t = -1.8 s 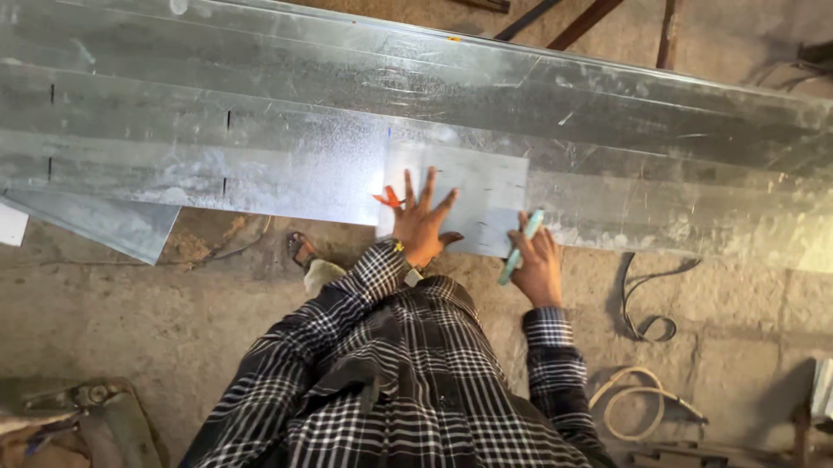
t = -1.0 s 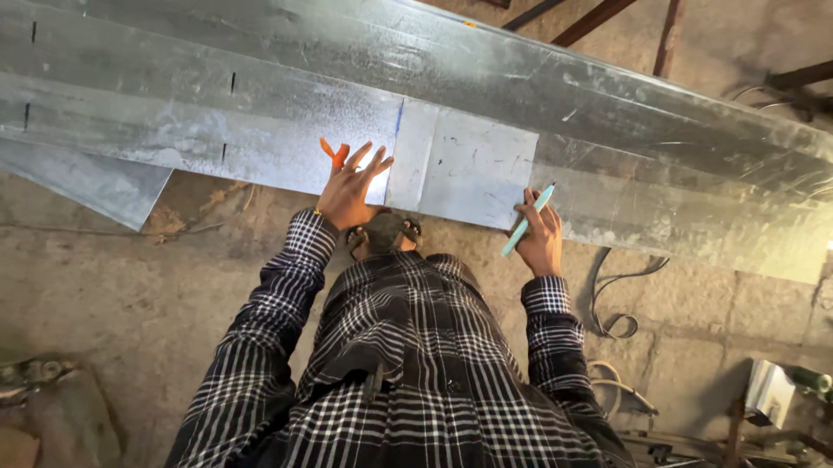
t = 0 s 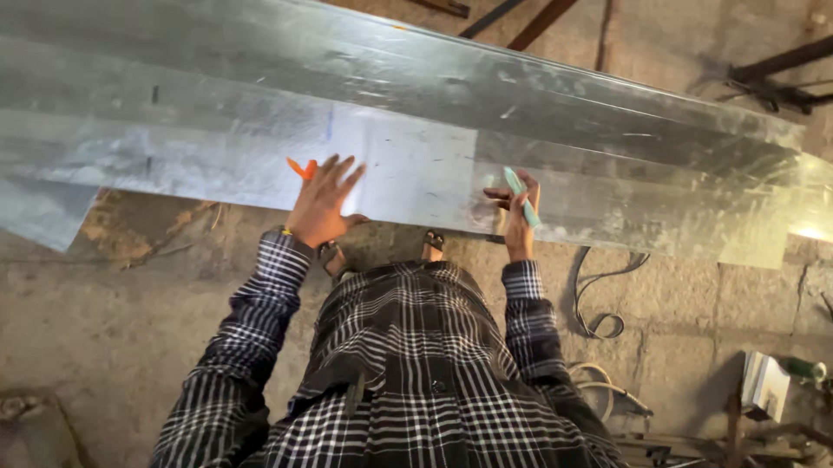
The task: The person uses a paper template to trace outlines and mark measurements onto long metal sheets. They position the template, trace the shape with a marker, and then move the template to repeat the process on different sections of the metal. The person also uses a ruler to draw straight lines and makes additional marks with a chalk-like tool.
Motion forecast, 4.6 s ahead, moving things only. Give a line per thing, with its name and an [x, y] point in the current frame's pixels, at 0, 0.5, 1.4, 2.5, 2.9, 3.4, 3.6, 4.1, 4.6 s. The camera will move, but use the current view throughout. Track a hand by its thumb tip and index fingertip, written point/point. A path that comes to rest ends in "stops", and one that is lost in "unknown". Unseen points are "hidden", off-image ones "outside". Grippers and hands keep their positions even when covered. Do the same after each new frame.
pale rectangular template: [404, 172] [386, 164] [386, 162] [394, 165] [405, 187] [407, 184] [415, 180] [432, 172] [430, 171]
mint green marker: [522, 196] [496, 164] [495, 212] [528, 224] [480, 239] [483, 232] [492, 230] [509, 222] [507, 218]
small orange tool: [302, 169] [346, 165] [347, 163] [324, 170] [348, 194] [281, 197] [293, 190] [314, 180] [314, 179]
left hand: [366, 222]/[364, 165] [410, 209]/[416, 162] [414, 207]/[418, 161] [403, 209]/[400, 158] [421, 238]/[418, 188] [342, 240]/[336, 182] [345, 230]/[338, 175] [368, 225]/[356, 167] [370, 224]/[359, 168]
right hand: [509, 195]/[507, 177] [479, 154]/[482, 152] [482, 202]/[484, 196] [515, 213]/[521, 196] [462, 250]/[472, 222] [466, 238]/[474, 218] [474, 236]/[482, 216] [487, 235]/[496, 206] [488, 235]/[496, 195]

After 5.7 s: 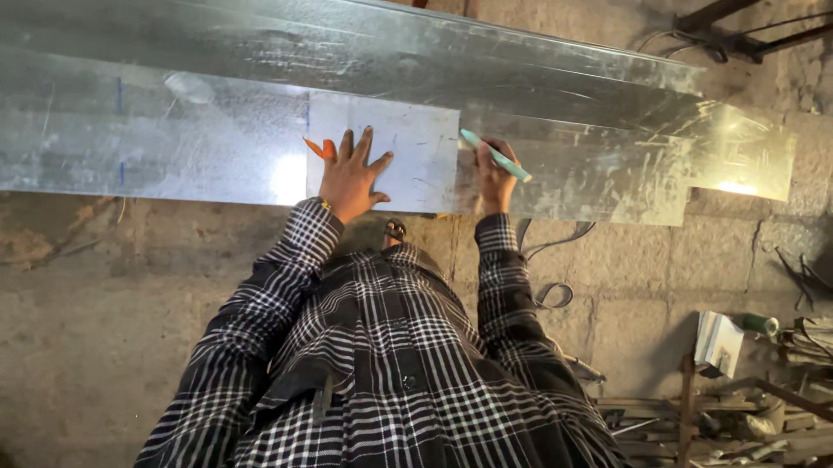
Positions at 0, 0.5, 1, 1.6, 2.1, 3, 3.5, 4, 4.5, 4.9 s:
pale rectangular template: [383, 151] [379, 151] [379, 148] [375, 146] [394, 153] [316, 139] [366, 163] [392, 161] [381, 143] [384, 141]
mint green marker: [495, 155] [487, 141] [491, 198] [516, 204] [574, 197] [641, 202] [475, 202] [453, 200] [454, 187] [459, 186]
small orange tool: [320, 148] [321, 152] [320, 151] [317, 150] [307, 157] [235, 157] [297, 186] [263, 164] [253, 153] [261, 151]
long narrow metal strip with marks: [273, 144] [273, 144] [273, 144] [273, 144] [273, 144] [340, 147] [239, 140] stops
left hand: [385, 201]/[388, 154] [388, 199]/[392, 153] [389, 197]/[393, 152] [386, 195]/[388, 151] [383, 190]/[368, 142] [315, 151]/[277, 119] [378, 185]/[344, 147] [326, 213]/[322, 158] [311, 202]/[307, 151] [314, 198]/[307, 145]
right hand: [486, 145]/[484, 142] [475, 134]/[478, 131] [479, 190]/[478, 185] [507, 193]/[506, 188] [572, 197]/[585, 185] [638, 196]/[643, 194] [455, 219]/[477, 178] [447, 219]/[450, 193] [442, 203]/[448, 182] [444, 204]/[451, 183]

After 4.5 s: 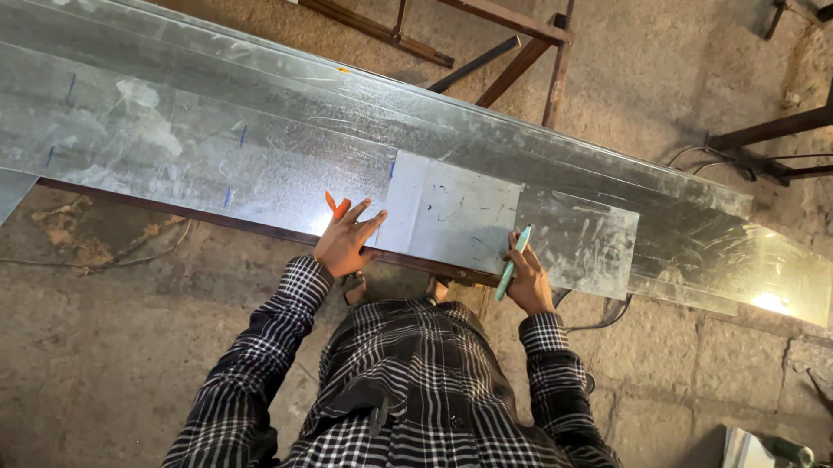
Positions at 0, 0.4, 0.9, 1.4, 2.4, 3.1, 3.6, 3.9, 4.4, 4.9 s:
pale rectangular template: [450, 212] [453, 210] [449, 204] [449, 205] [458, 212] [457, 211] [458, 209] [459, 206] [472, 217] [479, 225]
mint green marker: [513, 261] [518, 261] [517, 255] [517, 256] [560, 223] [563, 239] [551, 274] [564, 277] [558, 294] [541, 282]
small orange tool: [337, 205] [344, 204] [337, 197] [337, 196] [421, 205] [420, 206] [421, 202] [421, 202] [413, 206] [391, 217]
left hand: [378, 255]/[385, 211] [380, 252]/[385, 205] [378, 246]/[378, 194] [379, 247]/[381, 198] [469, 256]/[480, 216] [470, 252]/[481, 214] [472, 250]/[483, 213] [474, 248]/[484, 209] [470, 253]/[478, 217] [441, 272]/[450, 221]
right hand: [498, 274]/[507, 256] [500, 275]/[510, 258] [498, 269]/[509, 251] [501, 270]/[511, 252] [550, 214]/[550, 211] [548, 230]/[549, 228] [539, 264]/[542, 258] [549, 269]/[550, 265] [539, 294]/[556, 274] [527, 283]/[540, 268]

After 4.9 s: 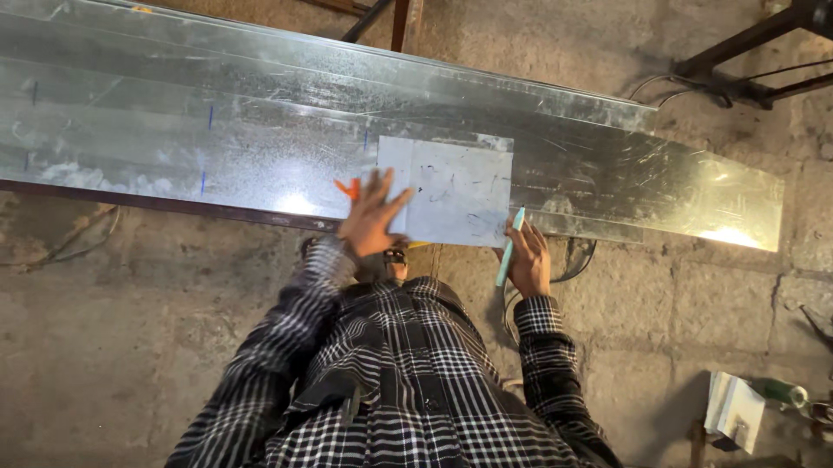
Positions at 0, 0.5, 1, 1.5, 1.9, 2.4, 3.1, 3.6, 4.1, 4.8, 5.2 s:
pale rectangular template: [442, 191] [415, 181] [412, 176] [415, 176] [421, 174] [422, 172] [434, 170] [436, 167] [438, 166] [373, 215] [13, 380]
mint green marker: [510, 246] [492, 239] [491, 240] [494, 240] [499, 236] [532, 216] [530, 168] [534, 227] [541, 236] [559, 216] [354, 193]
small orange tool: [349, 189] [306, 180] [308, 180] [308, 177] [308, 177] [308, 177] [375, 169] [377, 168] [378, 168] [293, 254] [181, 269]
left hand: [407, 242]/[411, 189] [350, 229]/[353, 178] [355, 229]/[353, 178] [357, 227]/[354, 177] [354, 224]/[355, 179] [371, 225]/[369, 172] [430, 220]/[439, 180] [430, 216]/[441, 178] [436, 224]/[442, 175] [336, 255]/[336, 236] [76, 370]/[81, 354]
right hand: [496, 248]/[508, 231] [477, 243]/[489, 226] [479, 241]/[490, 222] [480, 241]/[490, 224] [483, 239]/[495, 216] [526, 210]/[522, 199] [517, 159]/[521, 154] [519, 216]/[521, 211] [520, 230]/[522, 226] [553, 197]/[558, 177] [333, 183]/[334, 170]

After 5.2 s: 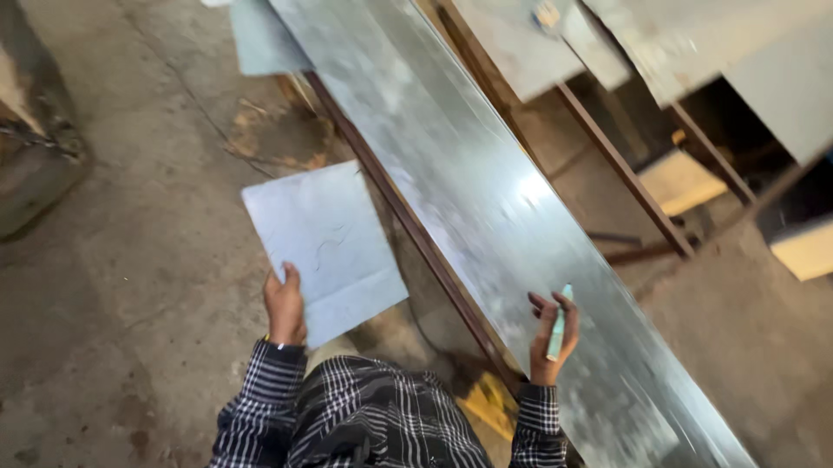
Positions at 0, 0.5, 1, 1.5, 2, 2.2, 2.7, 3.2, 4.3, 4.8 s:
pale rectangular template: [325, 250] [228, 154] [258, 77] [307, 75] stops
mint green marker: [560, 322] [474, 234] [442, 159] [445, 144] [529, 170] [564, 220] [534, 279] [501, 343] hidden [405, 354]
small orange tool: [393, 263] [309, 205] [239, 156] [314, 111] hidden hidden hidden [507, 100] hidden hidden
long narrow metal strip with marks: [436, 195] [436, 195] [436, 195] [343, 68] [368, 69] [374, 90] [615, 92] [567, 154] [545, 217] [563, 197]
left hand: [291, 264]/[293, 255] [229, 172]/[235, 174] [282, 118]/[257, 115] [316, 73]/[320, 89] [315, 31]/[321, 43] [317, 41]/[324, 39] outside [547, 48]/[553, 70] [504, 191]/[515, 201] [565, 138]/[556, 141]
right hand: [554, 306]/[555, 298] [461, 216]/[468, 212] [435, 143]/[445, 142] [440, 136]/[449, 131] [523, 151]/[529, 162] [560, 191]/[563, 206] [612, 344]/[600, 342] [514, 318]/[516, 328] [451, 386]/[443, 398] [420, 321]/[413, 346]

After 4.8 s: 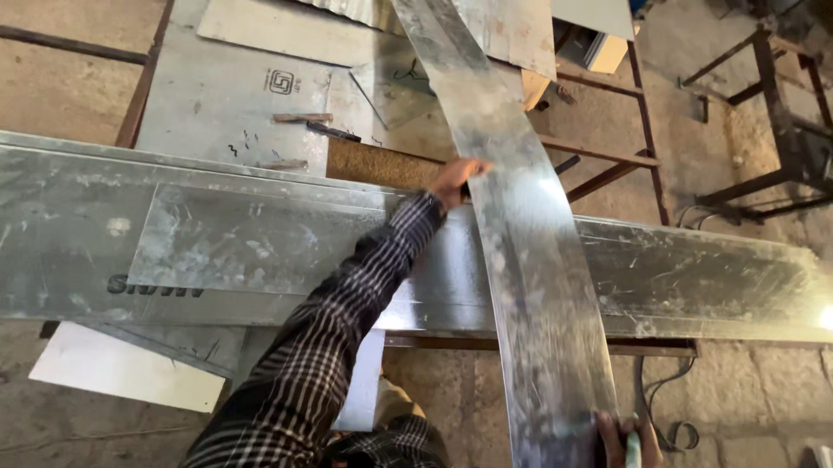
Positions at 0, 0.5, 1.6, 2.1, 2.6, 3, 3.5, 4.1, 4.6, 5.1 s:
mint green marker: [633, 448] [546, 289] [550, 399] outside [487, 426] [419, 355] [415, 323] [389, 284] [360, 291] [382, 385]
small orange tool: hidden [379, 341] outside outside outside outside [78, 439] [216, 346] [216, 412] [216, 456]
long narrow metal strip with marks: [514, 189] [467, 213] outside [42, 465] outside stops
long galvanized metal sheet: [586, 270] [586, 270] [586, 270] [586, 270] [586, 270] [586, 270] [586, 270] [586, 270] [432, 296] [420, 358]
left hand: [491, 161]/[488, 170] [377, 325]/[388, 318] outside outside outside [158, 312]/[149, 312] [274, 375]/[271, 353] [199, 340]/[212, 316] [141, 412]/[116, 409] [178, 446]/[182, 444]
right hand: [606, 414]/[620, 432] [524, 285]/[549, 288] [557, 373]/[525, 385] outside [459, 416]/[473, 406] [403, 344]/[409, 340] [428, 311]/[412, 301] [364, 284]/[395, 260] [343, 295]/[365, 264] [357, 401]/[378, 351]

